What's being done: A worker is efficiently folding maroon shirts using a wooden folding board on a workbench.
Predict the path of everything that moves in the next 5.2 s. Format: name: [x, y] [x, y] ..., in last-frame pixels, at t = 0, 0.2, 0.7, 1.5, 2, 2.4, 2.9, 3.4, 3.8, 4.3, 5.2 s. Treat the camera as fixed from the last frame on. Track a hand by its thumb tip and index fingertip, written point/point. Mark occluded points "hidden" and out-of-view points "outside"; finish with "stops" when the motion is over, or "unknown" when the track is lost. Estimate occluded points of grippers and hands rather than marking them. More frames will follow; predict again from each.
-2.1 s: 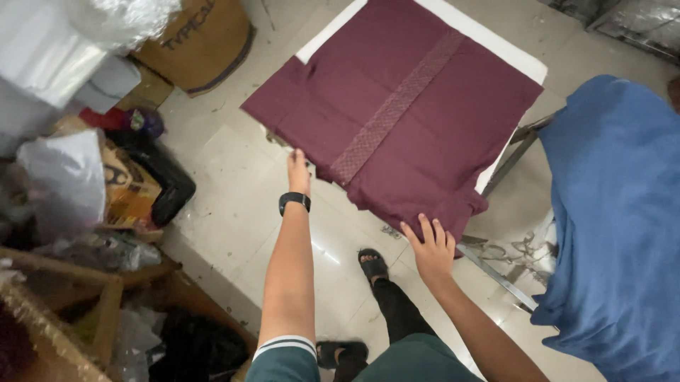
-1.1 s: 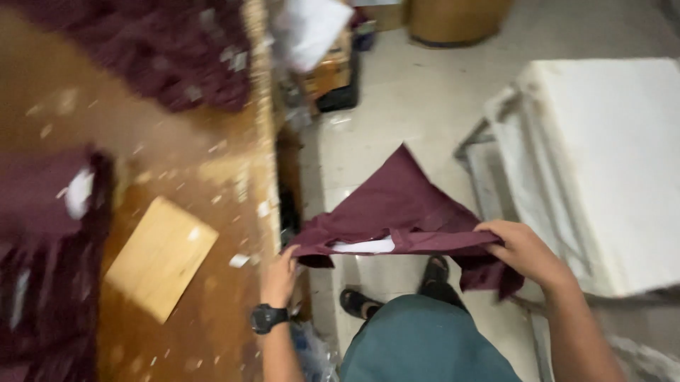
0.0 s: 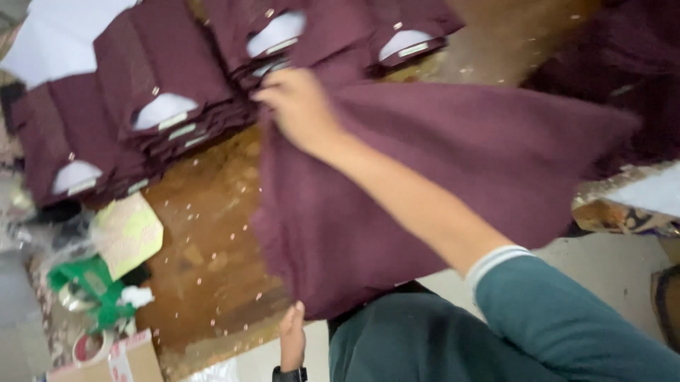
maroon shirt: [414, 186] [351, 190] [319, 219] [311, 221] [314, 220] [314, 220] [314, 220] [314, 220] [328, 211] [323, 217] [306, 199]
wooden folding board: [364, 155] [364, 155] [364, 155] [415, 126] [434, 120] [360, 180] [256, 263] [234, 269] [196, 292] stops
left hand: [298, 305]/[311, 309] [266, 324]/[271, 328] [230, 265]/[215, 258] [325, 210]/[316, 191] [319, 210]/[314, 192] [229, 314]/[218, 308] [195, 336]/[198, 326] [196, 334]/[191, 327] [259, 357]/[249, 347] outside/[240, 379] [240, 240]/[234, 234]
right hand: [261, 97]/[267, 100] [246, 206]/[227, 188] [365, 220]/[372, 199] [420, 144]/[433, 146] [467, 150]/[473, 136] unknown

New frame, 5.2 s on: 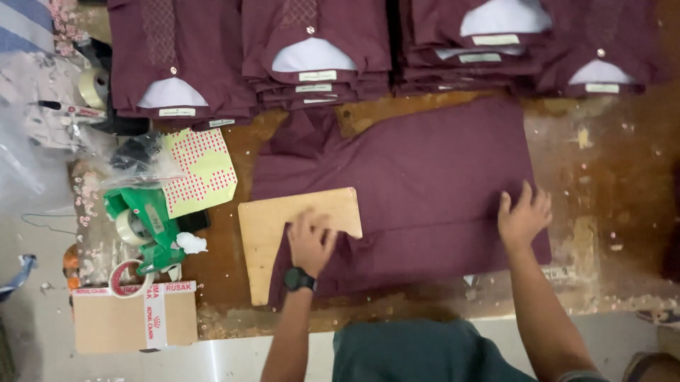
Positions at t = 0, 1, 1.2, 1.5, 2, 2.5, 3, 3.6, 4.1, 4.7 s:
maroon shirt: [404, 202] [403, 230] [402, 228] [402, 232] [392, 229] [389, 227] [395, 231] [390, 231] [367, 233] [366, 236]
left hand: [335, 230]/[328, 220] [304, 224]/[291, 210] [341, 210]/[329, 191] [364, 253]/[353, 235] [540, 281]/[537, 256] [555, 271]/[541, 261] [468, 227]/[471, 219] [551, 284]/[549, 251] [475, 263]/[456, 266] [480, 289]/[456, 282]
right hand: [506, 196]/[526, 182] [509, 215]/[515, 190] [483, 197]/[491, 175] [501, 198]/[507, 174] [532, 170]/[533, 154] [521, 163]/[526, 152] [535, 215]/[529, 210] [535, 183]/[537, 164] [455, 202]/[448, 187] [491, 236]/[471, 236]

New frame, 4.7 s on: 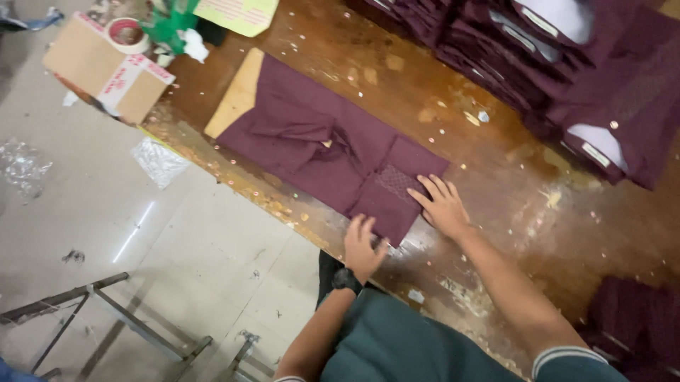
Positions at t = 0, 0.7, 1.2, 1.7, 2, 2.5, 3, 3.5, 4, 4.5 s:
maroon shirt: [329, 149] [286, 121] [276, 116] [239, 97] [278, 125] [287, 128] [293, 126] [276, 129] [261, 69] outside
wooden folding board: [238, 94] [238, 94] [237, 94] [272, 126] [319, 184] [343, 179] [442, 196] [453, 172] stops
left hand: [385, 240]/[371, 220] [287, 165]/[285, 155] [226, 141]/[223, 150] [204, 164]/[200, 159] [261, 200]/[262, 188] [279, 196]/[279, 193] [278, 185]/[274, 189] [255, 181]/[251, 179] [206, 66]/[226, 48] outside
right hand: [424, 209]/[409, 193] [286, 111]/[293, 106] [276, 67]/[287, 54] [286, 59]/[292, 63] [358, 153]/[341, 131] [343, 184]/[343, 184] [471, 242]/[465, 244] [316, 122]/[331, 111] [290, 78]/[304, 64] outside

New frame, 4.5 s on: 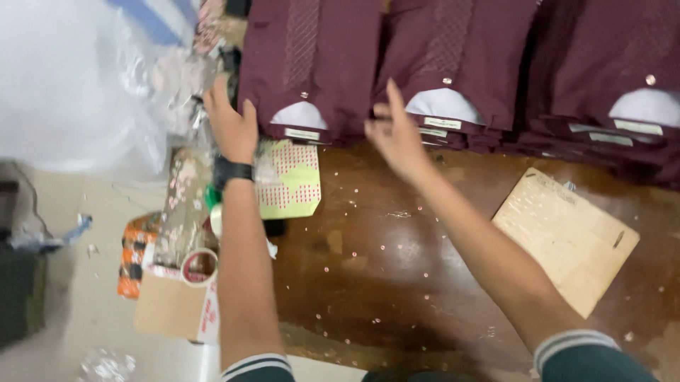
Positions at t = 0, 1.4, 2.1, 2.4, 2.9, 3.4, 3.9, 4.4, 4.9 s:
maroon shirt: hidden outside outside outside outside outside outside [542, 306] [457, 304]
left hand: [244, 102]/[225, 76] outside outside outside outside outside outside outside [364, 315]/[358, 297]
right hand: [367, 126]/[391, 82] outside outside outside outside outside outside [473, 262]/[481, 243] [538, 316]/[551, 297]

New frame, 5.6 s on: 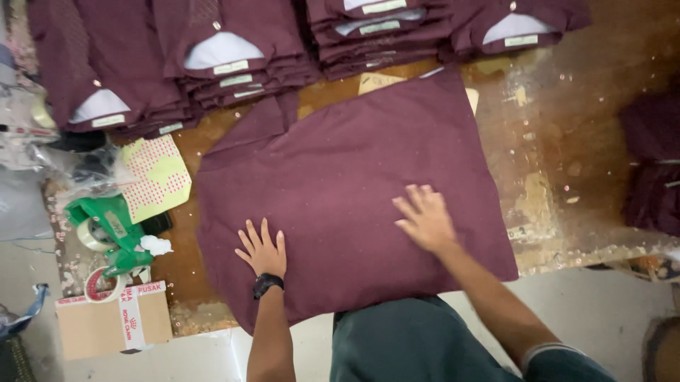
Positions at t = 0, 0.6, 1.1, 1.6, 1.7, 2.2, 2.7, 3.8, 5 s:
wooden folding board: [385, 83] [385, 83] [385, 83] [385, 83] [385, 83] [484, 110] [481, 120] [495, 108] [468, 174]
left hand: [280, 234]/[264, 220] [285, 226]/[265, 216] [368, 184]/[360, 167] [365, 184]/[354, 165] [365, 185]/[355, 167] [369, 188]/[361, 166] [368, 195]/[360, 171] [369, 194]/[359, 170] [270, 285]/[252, 276]
right hand: [401, 220]/[399, 198] [453, 184]/[464, 173] [467, 144]/[467, 147] [524, 136]/[525, 137] [556, 132]/[560, 134] [483, 147]/[495, 151] [511, 151]/[513, 154] [502, 132]/[513, 136] [523, 189]/[525, 189]

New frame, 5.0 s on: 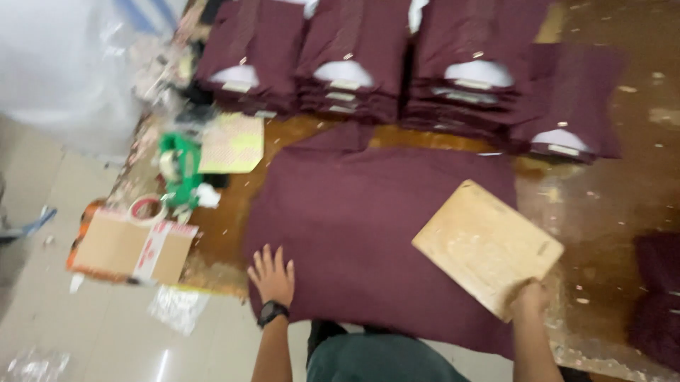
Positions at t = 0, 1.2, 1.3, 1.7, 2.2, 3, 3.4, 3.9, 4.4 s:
wooden folding board: [488, 249] [295, 238] [298, 238] [301, 234] [300, 234] [291, 217] stops
maroon shirt: [377, 239] [377, 239] [377, 239] [377, 239] [398, 240] [395, 257] [398, 213] [392, 219] [392, 209]
left hand: [290, 263]/[279, 249] [239, 260]/[231, 251] [242, 260]/[234, 250] [246, 258]/[237, 247] [243, 263]/[228, 254] [265, 356]/[258, 349] [267, 225]/[249, 211] [333, 266]/[334, 246] [328, 237]/[326, 226]
right hand: [535, 279]/[537, 280] [353, 273]/[359, 261] [374, 287]/[382, 274] [444, 323]/[463, 315] [469, 351]/[489, 341] [501, 361]/[495, 350] [537, 266]/[526, 260] [419, 289]/[427, 271] [494, 248]/[515, 250]

